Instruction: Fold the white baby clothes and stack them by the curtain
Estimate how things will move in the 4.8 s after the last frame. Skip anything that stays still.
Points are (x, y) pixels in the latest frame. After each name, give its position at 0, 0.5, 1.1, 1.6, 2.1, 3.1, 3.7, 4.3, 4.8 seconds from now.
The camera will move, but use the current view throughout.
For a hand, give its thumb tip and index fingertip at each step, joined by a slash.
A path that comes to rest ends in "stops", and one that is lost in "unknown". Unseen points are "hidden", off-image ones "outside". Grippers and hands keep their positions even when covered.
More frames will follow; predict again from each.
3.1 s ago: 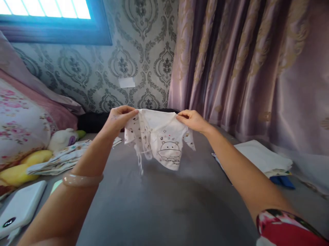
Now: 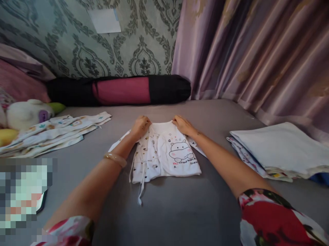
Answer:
white baby shirt with hippo print: (163, 150) (159, 136) (159, 138) (159, 137) (161, 135) (159, 135) (158, 135) (163, 134) (159, 136)
left hand: (151, 123)/(150, 124) (148, 114)/(147, 115) (147, 117)/(145, 118) (148, 116)/(146, 117) (174, 120)/(175, 119) (179, 127)/(180, 120) (180, 127)/(181, 120) (153, 124)/(153, 122) (170, 141)/(171, 142)
right hand: (173, 122)/(173, 122) (169, 113)/(168, 113) (169, 115)/(169, 114) (174, 108)/(174, 116) (196, 132)/(199, 133) (201, 124)/(199, 123) (195, 127)/(195, 122) (192, 125)/(192, 121) (169, 114)/(167, 115)

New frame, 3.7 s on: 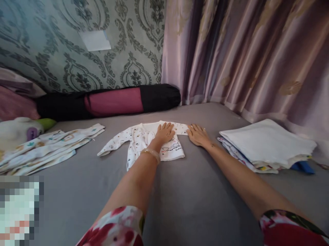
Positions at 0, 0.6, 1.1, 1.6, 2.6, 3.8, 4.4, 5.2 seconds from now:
left hand: (173, 132)/(174, 126) (147, 132)/(147, 129) (164, 146)/(166, 148) (175, 152)/(167, 141) (157, 144)/(145, 139) (101, 145)/(105, 141) (94, 134)/(96, 137) (110, 141)/(111, 138)
right hand: (187, 131)/(187, 126) (185, 129)/(185, 126) (162, 120)/(161, 121) (162, 120)/(161, 121) (143, 122)/(142, 123) (129, 131)/(129, 129) (126, 133)/(127, 129) (125, 129)/(127, 124)

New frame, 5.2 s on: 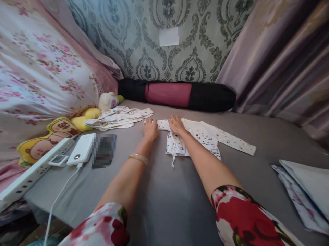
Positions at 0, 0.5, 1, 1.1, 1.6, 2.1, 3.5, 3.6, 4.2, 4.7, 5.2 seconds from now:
left hand: (156, 125)/(156, 123) (148, 145)/(148, 140) (114, 153)/(104, 151) (115, 153)/(104, 152) (120, 147)/(112, 147) unknown
right hand: (169, 120)/(171, 116) (183, 169)/(179, 156) (191, 172)/(190, 159) (191, 172)/(191, 159) (195, 170)/(193, 158) (232, 159)/(227, 155) (218, 162)/(217, 154) (219, 163)/(216, 153) (218, 163)/(210, 155) (218, 164)/(212, 156) (189, 149)/(189, 149)

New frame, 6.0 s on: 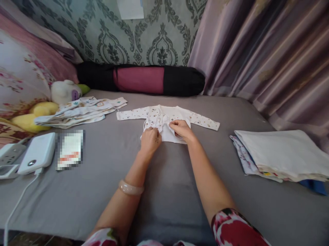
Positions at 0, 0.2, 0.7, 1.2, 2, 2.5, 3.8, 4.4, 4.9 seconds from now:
left hand: (158, 133)/(159, 134) (165, 131)/(166, 132) (169, 135)/(172, 136) (164, 134)/(169, 135) (148, 132)/(145, 131) (145, 135)/(144, 131) (157, 132)/(155, 126) (155, 134)/(159, 130) (155, 129)/(158, 127)
right hand: (170, 125)/(169, 127) (169, 122)/(168, 124) (167, 125)/(164, 126) (165, 126)/(165, 131) (164, 114)/(165, 111) (164, 113)/(165, 110) unknown

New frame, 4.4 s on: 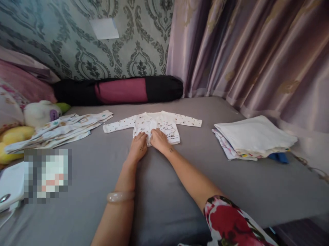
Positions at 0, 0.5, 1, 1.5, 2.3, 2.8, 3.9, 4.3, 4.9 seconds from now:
left hand: (144, 140)/(148, 135) (144, 135)/(147, 133) (154, 137)/(150, 133) (150, 138)/(152, 134) (161, 127)/(158, 122) (160, 128)/(157, 123) (175, 135)/(165, 126) (174, 132)/(168, 126) (177, 136)/(170, 128)
right hand: (153, 136)/(151, 134) (158, 131)/(156, 134) (174, 136)/(180, 140) (176, 141)/(182, 142) (162, 132)/(163, 124) (162, 132)/(162, 125) (163, 110)/(163, 110) (176, 112)/(177, 113) (194, 120)/(195, 119)

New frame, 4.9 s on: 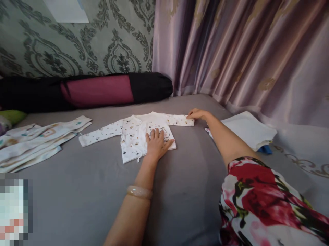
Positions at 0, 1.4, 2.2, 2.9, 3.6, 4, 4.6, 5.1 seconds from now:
left hand: (172, 140)/(163, 131) (168, 122)/(164, 115) (165, 121)/(163, 114) (144, 119)/(141, 115) (142, 125)/(143, 120) (143, 125)/(141, 120) (173, 142)/(171, 140) (173, 143)/(172, 135)
right hand: (187, 119)/(187, 118) (189, 107)/(188, 107) (172, 105)/(170, 106) (148, 117)/(147, 124) (152, 123)/(155, 117) (156, 117)/(155, 116) (164, 118)/(165, 117) (162, 116)/(163, 114)

